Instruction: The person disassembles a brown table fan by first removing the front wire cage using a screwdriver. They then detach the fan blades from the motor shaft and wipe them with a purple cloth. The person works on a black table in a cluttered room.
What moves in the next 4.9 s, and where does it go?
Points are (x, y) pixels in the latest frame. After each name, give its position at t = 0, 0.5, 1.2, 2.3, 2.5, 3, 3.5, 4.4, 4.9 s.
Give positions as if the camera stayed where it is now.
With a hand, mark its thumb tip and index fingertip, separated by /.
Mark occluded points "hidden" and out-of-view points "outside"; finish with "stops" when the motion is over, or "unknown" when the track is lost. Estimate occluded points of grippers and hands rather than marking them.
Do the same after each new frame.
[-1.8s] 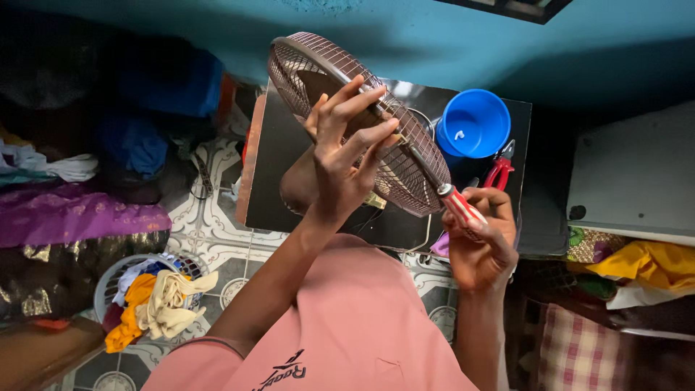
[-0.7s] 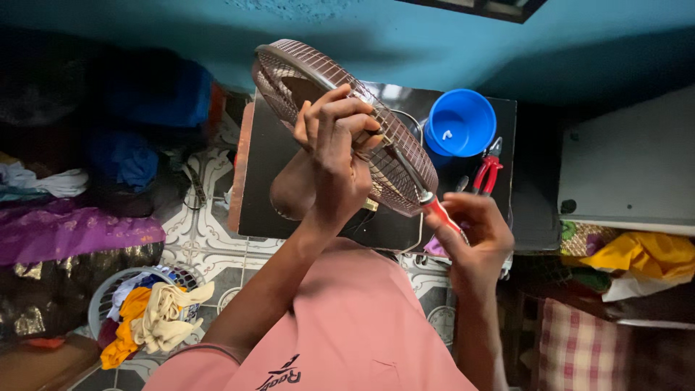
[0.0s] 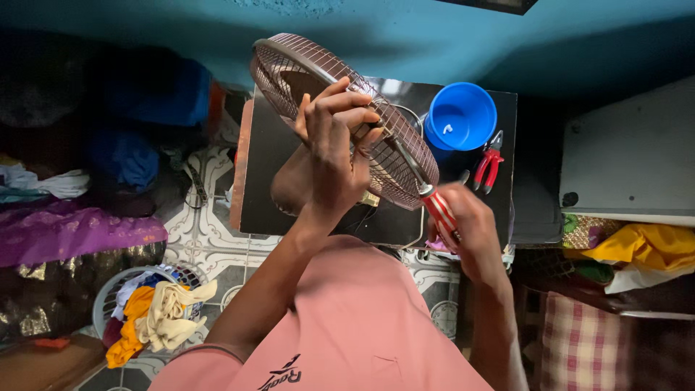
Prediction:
red and white striped screwdriver: (429, 195) (449, 184) (449, 167) (438, 190) (453, 189) (460, 152) (402, 131) (406, 107) (408, 109)
left hand: (381, 126)/(374, 117) (390, 136)/(366, 118) (388, 121)/(363, 106) (388, 125)/(381, 113) (385, 121)/(379, 112) (391, 125)/(383, 113) (387, 131)/(380, 123) (382, 136)/(366, 116) (360, 129)/(358, 109)
right hand: (448, 196)/(433, 201) (500, 189)/(486, 185) (496, 192)/(483, 171) (441, 218)/(447, 190) (445, 215)/(458, 194) (420, 159)/(434, 144) (396, 142)/(412, 146) (391, 143)/(401, 140) (396, 138)/(403, 138)

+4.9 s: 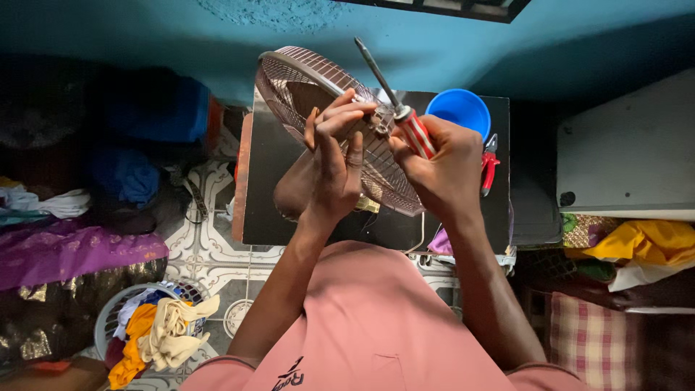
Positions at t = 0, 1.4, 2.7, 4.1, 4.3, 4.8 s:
red and white striped screwdriver: (404, 114) (412, 115) (406, 111) (487, 134) (483, 149) (470, 152)
brown table fan: (329, 149) (328, 151) (328, 152) (329, 161) stops
round front wire grille: (358, 117) (356, 119) (357, 119) (378, 106) stops
thin brown rim ring: (346, 123) (348, 125) (347, 125) (362, 130) (370, 130) (388, 106)
blue plastic cup: (458, 117) (458, 117) (458, 117) (530, 66) (534, 56) hidden
left hand: (359, 136)/(357, 116) (371, 144)/(379, 136) (365, 137)/(367, 129) (400, 166)/(395, 158) (408, 169)/(402, 164) (408, 147)/(400, 149)
right hand: (395, 142)/(401, 142) (391, 150)/(402, 149) (389, 149)/(404, 144) (472, 136)/(479, 139) (465, 153)/(470, 153) (447, 157)/(447, 154)

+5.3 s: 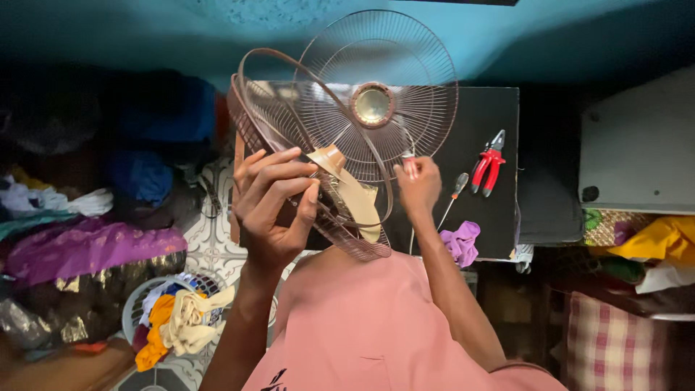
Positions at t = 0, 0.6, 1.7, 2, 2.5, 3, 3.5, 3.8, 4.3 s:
red and white striped screwdriver: (409, 160) (395, 186) (432, 190) (492, 208) (612, 273) (617, 261) (591, 235) (574, 214) (535, 213)
thin brown rim ring: (313, 139) (313, 138) (344, 132) (392, 143) (504, 194) (538, 197) (522, 178) (508, 159) (477, 158)
left hand: (314, 184)/(313, 183) (218, 95)/(211, 94) (281, 43)/(273, 33) (348, 88)/(328, 46) (503, 201)/(481, 144) (485, 176)/(471, 154) (475, 171)/(454, 146) (467, 209)/(463, 202) (419, 258)/(418, 254)
right hand: (395, 165)/(411, 163) (384, 198)/(382, 193) (417, 200)/(413, 197) (468, 217)/(469, 206) (581, 270)/(587, 263) (591, 259)/(597, 256) (568, 233)/(575, 232) (555, 216)/(560, 214) (518, 216)/(521, 214)

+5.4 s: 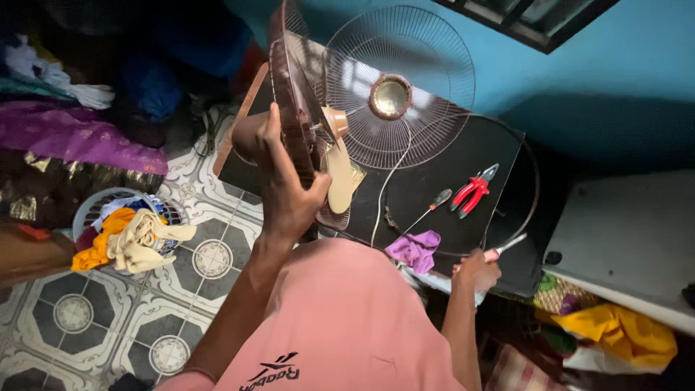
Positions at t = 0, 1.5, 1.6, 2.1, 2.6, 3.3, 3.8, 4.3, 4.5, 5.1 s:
red and white striped screwdriver: (493, 254) (320, 143) (342, 132) (350, 119) (354, 120) (367, 146) (368, 133) (304, 123) (292, 111) (286, 113)
brown table fan: (295, 130) (277, 102) (278, 103) (279, 108) (283, 107) (291, 107) (289, 109) stops
thin brown rim ring: (462, 185) (444, 168) stops
left hand: (323, 167)/(272, 102) (287, 160)/(239, 94) (289, 161)/(240, 95) (285, 168)/(238, 106) (283, 172)/(243, 110) (271, 171)/(242, 114) (279, 171)/(244, 118) (278, 169)/(243, 116) (280, 170)/(244, 116) (274, 166)/(236, 110)
right hand: (480, 248)/(476, 255) (307, 156)/(312, 141) (313, 141)/(317, 127) (330, 124)/(336, 120) (330, 136)/(338, 122) (343, 156)/(340, 143) (353, 146)/(369, 127) (313, 142)/(313, 124) (303, 126)/(295, 110) (296, 126)/(291, 110)

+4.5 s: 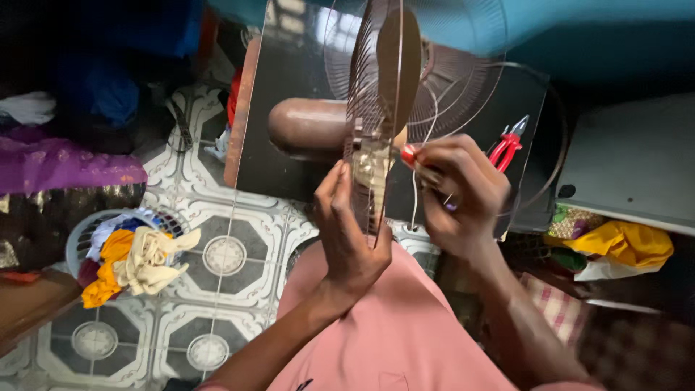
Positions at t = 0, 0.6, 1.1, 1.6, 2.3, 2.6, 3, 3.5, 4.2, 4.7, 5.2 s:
red and white striped screwdriver: (413, 156) (392, 153) (399, 156) (402, 158) (400, 160) (400, 161) (399, 162) (396, 160) (397, 162) (388, 162) (387, 169)
right hand: (425, 169)/(424, 158) (405, 165)/(406, 153) (409, 169)/(411, 157) (413, 174)/(415, 158) (411, 177)/(412, 161) (409, 175)/(412, 162) (410, 180)/(408, 164) (406, 176)/(407, 163) (410, 179)/(410, 166) (402, 183)/(397, 173) (385, 205)/(389, 171)

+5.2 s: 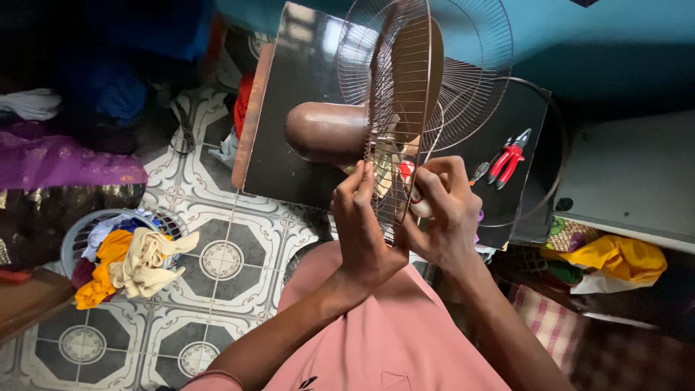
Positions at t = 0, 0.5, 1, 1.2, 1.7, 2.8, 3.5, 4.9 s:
red and white striped screwdriver: (408, 171) (420, 173) (411, 178) (415, 178) (421, 173) (421, 179) (430, 180) (425, 184)
brown table fan: (374, 133) (376, 135) (377, 142) (376, 144) (377, 147) (378, 149) (387, 149) (385, 153)
left hand: (413, 213)/(366, 166) (403, 212)/(369, 167) (414, 214)/(371, 172) (411, 214)/(371, 173) (406, 221)/(369, 176) (403, 219)/(371, 177) stops
right hand: (405, 206)/(411, 172) (414, 186)/(434, 153) (406, 201)/(434, 174) (415, 192)/(444, 171) (413, 184)/(424, 160) (420, 201)/(430, 183) (427, 196)/(445, 170) (422, 202)/(432, 186)

